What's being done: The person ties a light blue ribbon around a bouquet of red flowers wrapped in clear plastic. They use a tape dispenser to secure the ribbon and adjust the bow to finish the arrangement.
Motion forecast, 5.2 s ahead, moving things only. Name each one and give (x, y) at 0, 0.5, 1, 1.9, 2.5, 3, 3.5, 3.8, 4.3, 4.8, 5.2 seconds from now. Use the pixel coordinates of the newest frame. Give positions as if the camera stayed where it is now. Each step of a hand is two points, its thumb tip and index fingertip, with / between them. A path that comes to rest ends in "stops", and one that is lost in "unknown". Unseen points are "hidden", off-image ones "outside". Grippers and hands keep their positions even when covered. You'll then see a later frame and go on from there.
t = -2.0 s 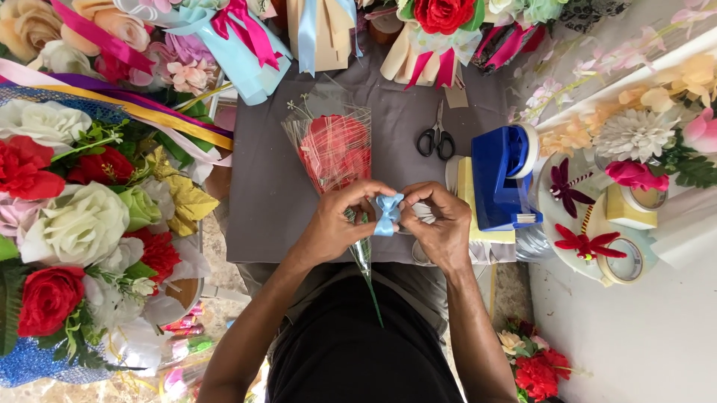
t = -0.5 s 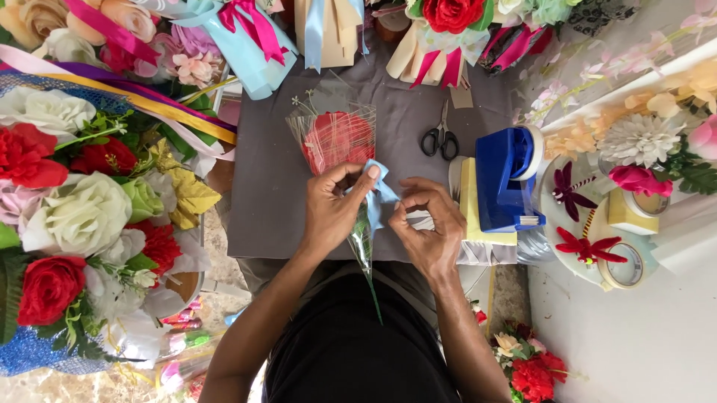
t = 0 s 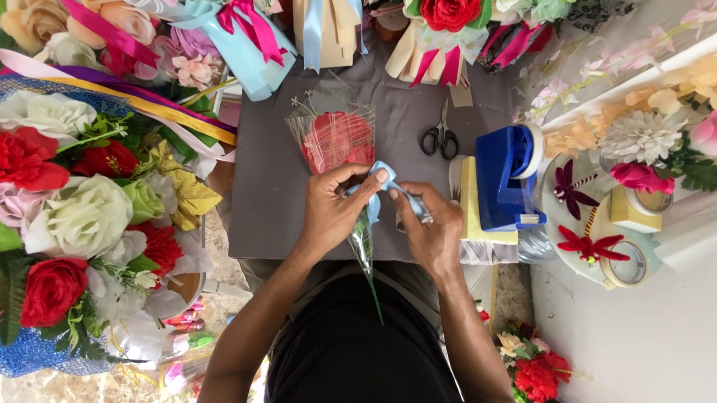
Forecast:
light blue ribbon bow: (381, 184) (365, 187) (366, 187) (365, 187) (369, 188) (375, 186) (378, 189) (377, 189) (385, 187) (387, 197) (388, 197)
left hand: (384, 176)/(384, 178) (378, 168)/(373, 150) (384, 173)/(377, 155) (380, 167)/(368, 154) (391, 174)/(379, 154) (391, 193)/(384, 177) (393, 192)/(382, 168) (396, 194)/(383, 168) (391, 191)/(387, 177) (395, 185)/(395, 181) (393, 181)/(392, 183)
right hand: (396, 196)/(395, 193) (375, 208)/(372, 205) (372, 195)/(380, 192) (373, 196)/(369, 191) (377, 193)/(379, 194) (388, 194)/(390, 196) (404, 188)/(399, 189) (403, 186)/(399, 194) (403, 185)/(401, 191) (395, 191)/(396, 196) (398, 193)/(400, 198)

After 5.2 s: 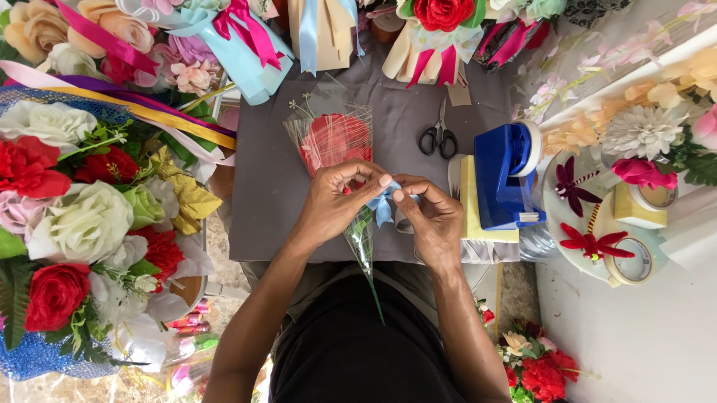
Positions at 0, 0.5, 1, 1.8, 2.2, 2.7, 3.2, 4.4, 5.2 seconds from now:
light blue ribbon bow: (384, 197) (382, 197) (390, 195) (389, 191) (400, 196) (391, 190) (385, 187) (380, 188) (377, 182)
left hand: (389, 181)/(389, 183) (392, 183)/(393, 180) (395, 194)/(395, 182) (394, 186)/(390, 177) (392, 216)/(384, 198) (380, 211)/(382, 207) (376, 206)/(380, 205) (379, 207)/(376, 181) (377, 190)/(371, 177)
right hand: (395, 193)/(396, 198) (398, 193)/(401, 198) (394, 193)/(400, 196) (404, 188)/(406, 189) (416, 181)/(412, 186) (412, 188)/(424, 178) (381, 213)/(390, 210) (380, 214)/(387, 214) (382, 206)/(381, 200)

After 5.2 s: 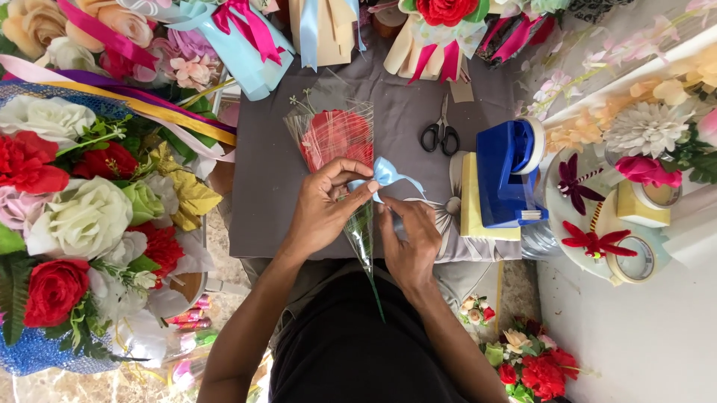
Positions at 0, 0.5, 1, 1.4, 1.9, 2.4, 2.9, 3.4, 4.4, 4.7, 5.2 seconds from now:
light blue ribbon bow: (378, 179) (309, 189) (284, 193) stops
piece of clear tape: hidden hidden hidden hidden hidden (537, 218) (530, 223) (531, 227) (519, 226) (535, 238) (389, 256)
left hand: (377, 187)/(372, 174) (308, 197)/(304, 176) (283, 197)/(269, 176) (459, 235)/(464, 203) (504, 224)/(511, 206) (504, 224)/(511, 207) (504, 222)/(512, 207) (505, 223)/(512, 206) (505, 223)/(512, 207) (504, 223)/(516, 202) (384, 252)/(388, 249)
right hand: (383, 203)/(382, 198) (529, 200)/(523, 203) (533, 193)/(530, 196) (532, 193)/(528, 199) (530, 192)/(529, 198) (539, 223)/(538, 231) (532, 227)/(531, 233) (534, 230)/(535, 240) (519, 236)/(526, 239) (530, 246)/(537, 246) (391, 264)/(393, 261)

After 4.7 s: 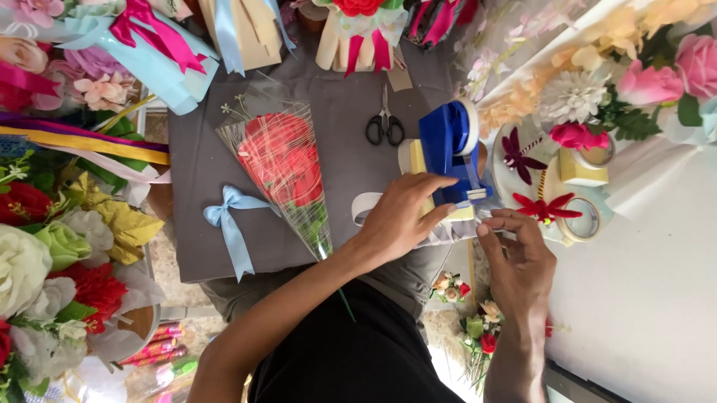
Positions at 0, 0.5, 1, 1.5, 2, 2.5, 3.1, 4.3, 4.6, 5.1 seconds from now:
light blue ribbon bow: (224, 209) (224, 209) (224, 209) (224, 209) (224, 209) (228, 211) (239, 224) (310, 230) stops
piece of clear tape: (483, 216) (343, 256) (263, 233) (260, 231) (269, 231) (287, 232) (294, 245) hidden hidden hidden
left hand: (451, 207)/(460, 185) (336, 254)/(341, 250) (257, 234)/(259, 229) (251, 229)/(250, 223) (240, 223)/(223, 205) (228, 213)/(222, 210) (235, 220)/(234, 213) (306, 231)/(309, 218) stops
right hand: (479, 225)/(486, 224) (347, 264)/(349, 260) (265, 240)/(266, 234) (265, 242)/(276, 199) (275, 234)/(277, 232) (290, 235)/(291, 234) (299, 250)/(300, 246) (320, 232)/(323, 232) stops

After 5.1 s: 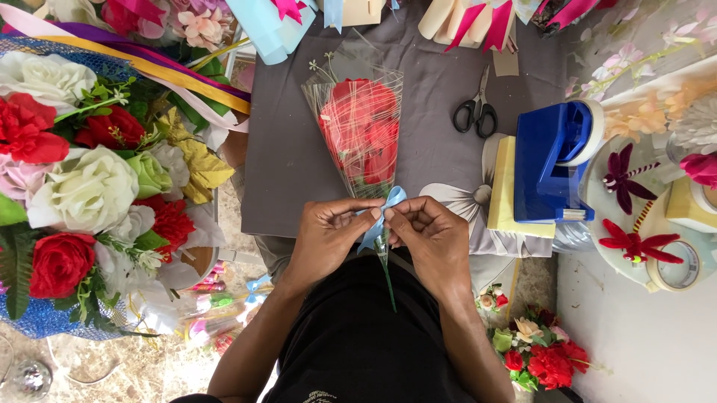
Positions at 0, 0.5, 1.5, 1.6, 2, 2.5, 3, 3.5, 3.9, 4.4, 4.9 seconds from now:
light blue ribbon bow: (381, 212) (379, 212) (369, 223) (368, 222) (371, 222) (371, 220) (374, 198) stops
left hand: (378, 214)/(383, 202) (381, 208)/(381, 201) (368, 222)/(371, 214) (367, 221)/(369, 213) (371, 215)/(375, 207) (368, 216)/(369, 199) (370, 196)/(365, 189) (369, 192)/(362, 188) stops
right hand: (388, 212)/(393, 214) (385, 211)/(393, 206) (378, 230)/(385, 195) (379, 227)/(383, 200) (374, 225)/(379, 207) (379, 222)/(384, 200) (380, 196)/(388, 180) (377, 195)/(385, 177) (378, 194)/(385, 176) (375, 193)/(375, 178) (369, 203)/(369, 185)

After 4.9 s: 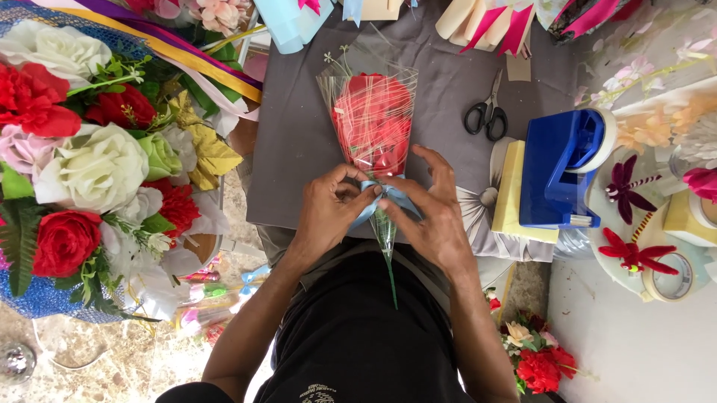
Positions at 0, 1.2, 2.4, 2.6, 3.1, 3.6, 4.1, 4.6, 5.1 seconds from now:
light blue ribbon bow: (383, 191) (384, 192) (379, 210) (371, 206) (406, 133) (413, 91) (407, 93) (416, 101) (418, 100)
red flower bouquet in clear plastic: (375, 135) (375, 135) (369, 120) (359, 111) (420, 14) outside outside (427, 5) (426, 3)
left hand: (379, 188)/(370, 182) (376, 189)/(361, 183) (388, 278)/(390, 270) (382, 278)/(388, 266) (406, 209)/(406, 197) (412, 174)/(410, 164) (410, 173)/(406, 159) (407, 182)/(414, 177) (407, 181)/(413, 176)
right hand: (381, 198)/(382, 180) (411, 257)/(421, 248) (377, 286)/(377, 289) (375, 282)/(371, 286) (393, 220)/(390, 224) (397, 209)/(393, 205) (414, 199)/(410, 198) outside outside

